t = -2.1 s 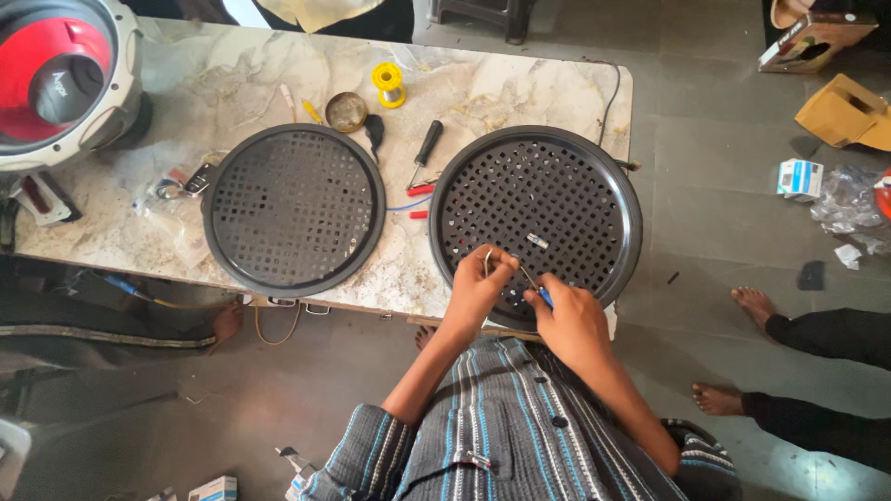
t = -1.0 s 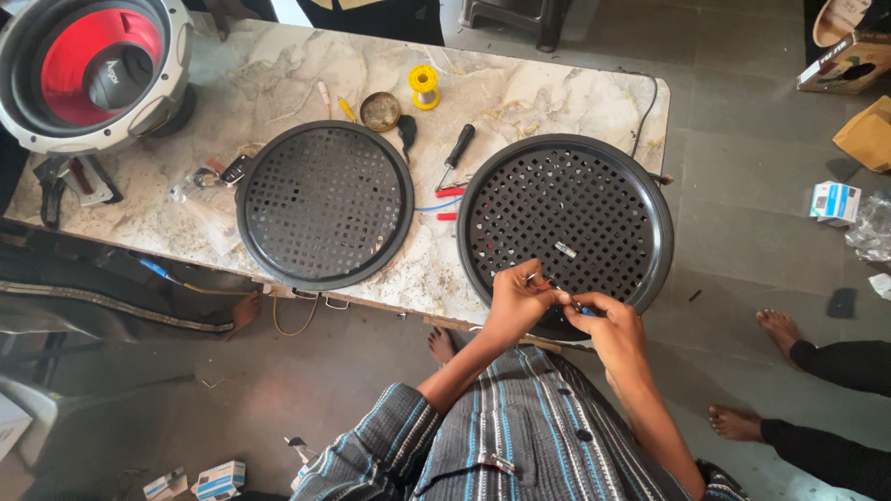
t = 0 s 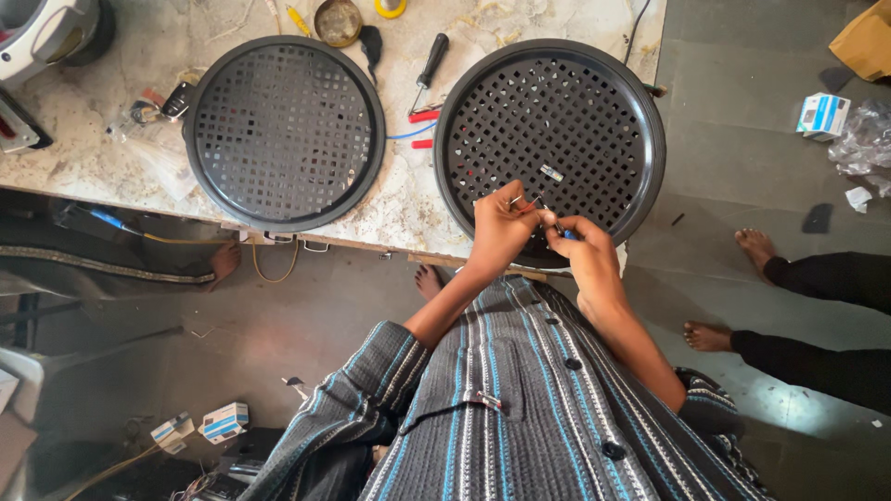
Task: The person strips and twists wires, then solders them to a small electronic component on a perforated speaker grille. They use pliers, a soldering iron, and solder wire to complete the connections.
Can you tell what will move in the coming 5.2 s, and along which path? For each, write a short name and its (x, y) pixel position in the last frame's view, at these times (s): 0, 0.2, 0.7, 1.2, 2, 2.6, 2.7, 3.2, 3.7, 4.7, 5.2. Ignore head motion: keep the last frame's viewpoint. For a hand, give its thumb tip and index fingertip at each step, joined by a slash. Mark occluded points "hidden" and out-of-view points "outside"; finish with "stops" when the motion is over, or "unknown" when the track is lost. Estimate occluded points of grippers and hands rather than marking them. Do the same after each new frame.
blue-handled wire stripper pliers: (564, 231) (563, 230) (695, 213) (634, 202) (561, 213) (564, 250) (560, 249) (672, 271) (575, 241) (550, 234) (551, 237)
thin red and white wires: (523, 203) (523, 201) (516, 187) (515, 189) (512, 188) (531, 221) (524, 220) (524, 196) (521, 190) (509, 189) (509, 193)
left hand: (549, 212)/(517, 218) (551, 210)/(518, 216) (543, 193)/(522, 178) (514, 178)/(515, 183) (530, 185)/(533, 187) (546, 247)/(516, 229) (545, 239)/(510, 227) (546, 229)/(521, 207) (534, 202)/(535, 197) (532, 195)/(536, 201) (537, 201)/(540, 208)
right hand: (553, 236)/(549, 227) (556, 238)/(550, 231) (698, 204)/(703, 193) (622, 196)/(625, 172) (559, 217)/(563, 203) (544, 258)/(545, 250) (537, 255)/(534, 250) (666, 252)/(671, 242) (556, 245)/(553, 224) (538, 239)/(538, 219) (538, 246)/(533, 229)

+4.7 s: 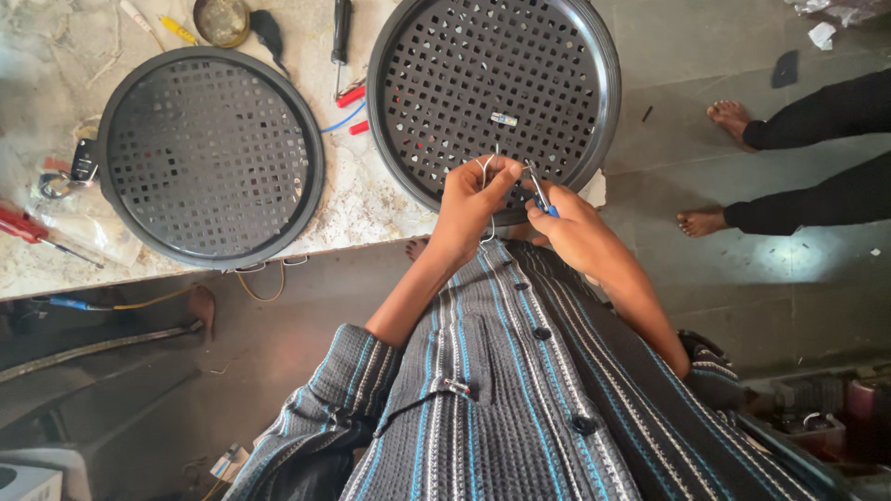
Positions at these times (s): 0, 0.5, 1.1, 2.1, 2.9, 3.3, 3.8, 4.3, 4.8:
blue-handled wire stripper pliers: (546, 203) (548, 206) (547, 205) (572, 125) (539, 126) stops
thin red and white wires: (490, 168) (491, 173) (492, 172) (493, 161) (494, 161) (489, 157) stops
left hand: (515, 168)/(519, 172) (521, 173)/(526, 178) (521, 173)/(526, 179) (504, 155)/(513, 158) (481, 153)/(492, 145) (469, 144)/(466, 130) (496, 152)/(491, 155) stops
right hand: (532, 209)/(526, 188) (535, 215)/(524, 199) (535, 213)/(525, 194) (556, 145)/(581, 114) (532, 144)/(532, 147) (521, 151)/(522, 150) (509, 151)/(510, 143) (512, 150)/(512, 146) (509, 147)/(507, 152)

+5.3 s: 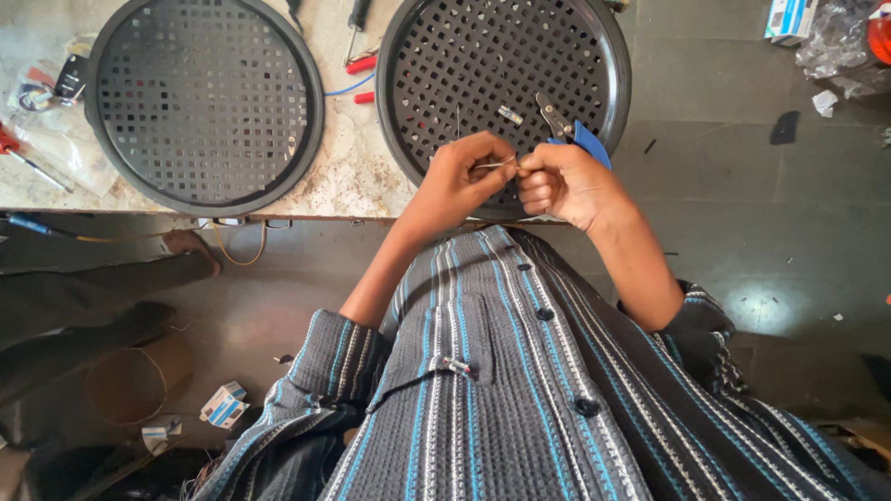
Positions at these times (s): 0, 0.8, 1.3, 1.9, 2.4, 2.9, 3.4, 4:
left hand: (511, 170)/(506, 162) (509, 158)/(508, 157) (498, 162)/(500, 154) (494, 162)/(500, 157) stops
right hand: (524, 158)/(529, 170) (521, 161)/(528, 159) (527, 172)/(528, 167) (523, 161)/(527, 156) (506, 176)/(510, 168) (515, 173)/(524, 166) (516, 172)/(521, 162) (524, 171)/(523, 164)

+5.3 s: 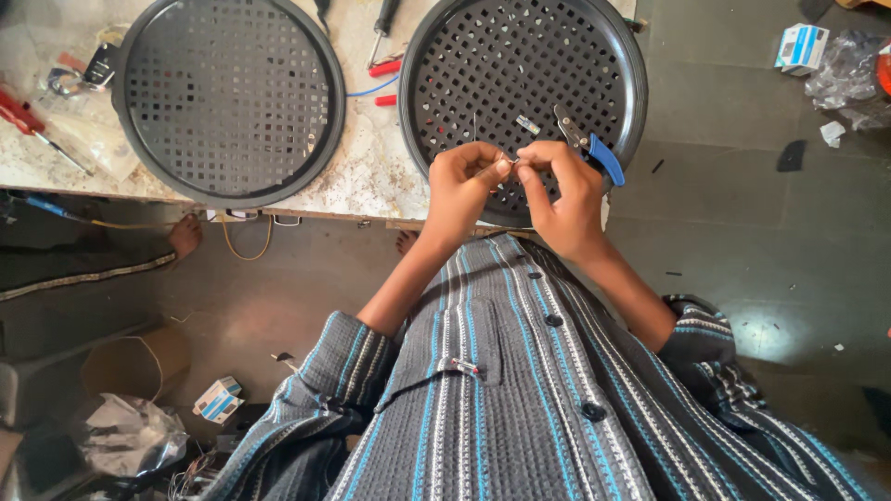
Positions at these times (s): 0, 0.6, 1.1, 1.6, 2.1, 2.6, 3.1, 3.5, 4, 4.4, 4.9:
thin red and white wires: (507, 163) (509, 165) (508, 163) (512, 171) (515, 173) (504, 161) (481, 146) (490, 153) stops
left hand: (503, 163)/(506, 167) (503, 167)/(507, 163) (501, 163)/(504, 159) (506, 171)/(508, 166) (510, 173)/(508, 168) (502, 158)/(506, 161) (482, 151)/(481, 155) (486, 151)/(494, 153) stops
right hand: (523, 168)/(526, 159) (529, 169)/(528, 166) (531, 158)/(525, 174) (521, 168)/(522, 184) (526, 174)/(529, 179) (514, 168)/(517, 175) (501, 129)/(494, 137) (509, 132)/(504, 138) (513, 156)/(509, 156) stops

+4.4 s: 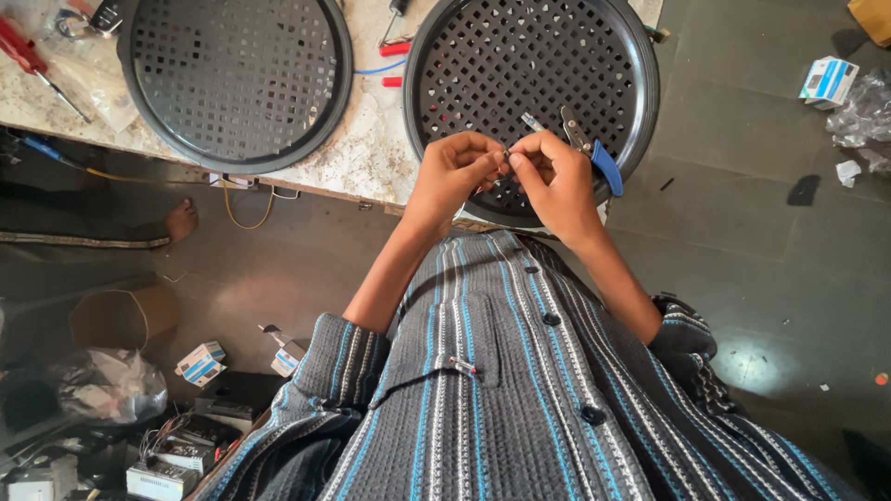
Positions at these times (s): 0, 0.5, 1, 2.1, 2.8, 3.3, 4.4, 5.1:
thin red and white wires: (503, 154) (501, 151) (498, 158) (498, 164) (501, 161) (500, 169) (501, 163) (520, 185)
left hand: (497, 155)/(500, 156) (497, 149)/(501, 151) (498, 148)/(504, 155) (505, 162)/(511, 168) (502, 167)/(505, 175) (507, 170)/(505, 180) (502, 180)/(500, 167) (514, 191)/(521, 182)
right hand: (515, 157)/(514, 157) (512, 155)/(513, 153) (510, 160)/(513, 149) (516, 167)/(516, 157) (514, 174)/(518, 162) (515, 176)/(519, 168) (516, 175)/(521, 171) (534, 192)/(538, 182)

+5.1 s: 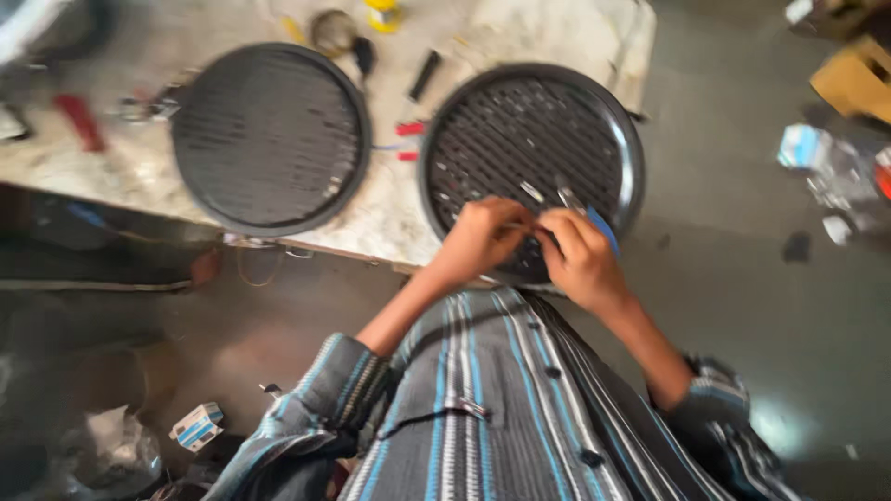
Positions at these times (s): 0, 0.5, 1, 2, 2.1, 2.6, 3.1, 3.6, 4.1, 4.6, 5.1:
thin red and white wires: (529, 228) (526, 222) (530, 225) (534, 218) (533, 221) (530, 218) (531, 224) (512, 219) (502, 213) (492, 206) (491, 201)
left hand: (524, 233)/(530, 225) (522, 224)/(524, 218) (521, 233)/(524, 224) (522, 232)/(521, 223) (524, 232)/(522, 222) (524, 226)/(528, 214) (523, 235)/(516, 228) (510, 231)/(514, 217) (504, 228)/(510, 216) (498, 219)/(499, 210) (500, 211)/(503, 201)
right hand: (542, 234)/(545, 224) (531, 230)/(537, 216) (537, 229)/(544, 224) (543, 218)/(548, 221) (543, 212)/(542, 222) (542, 223)/(544, 213) (537, 214)/(544, 229) (526, 223)/(533, 215) (523, 218)/(531, 216) (515, 203)/(515, 210) (512, 207)/(515, 199)

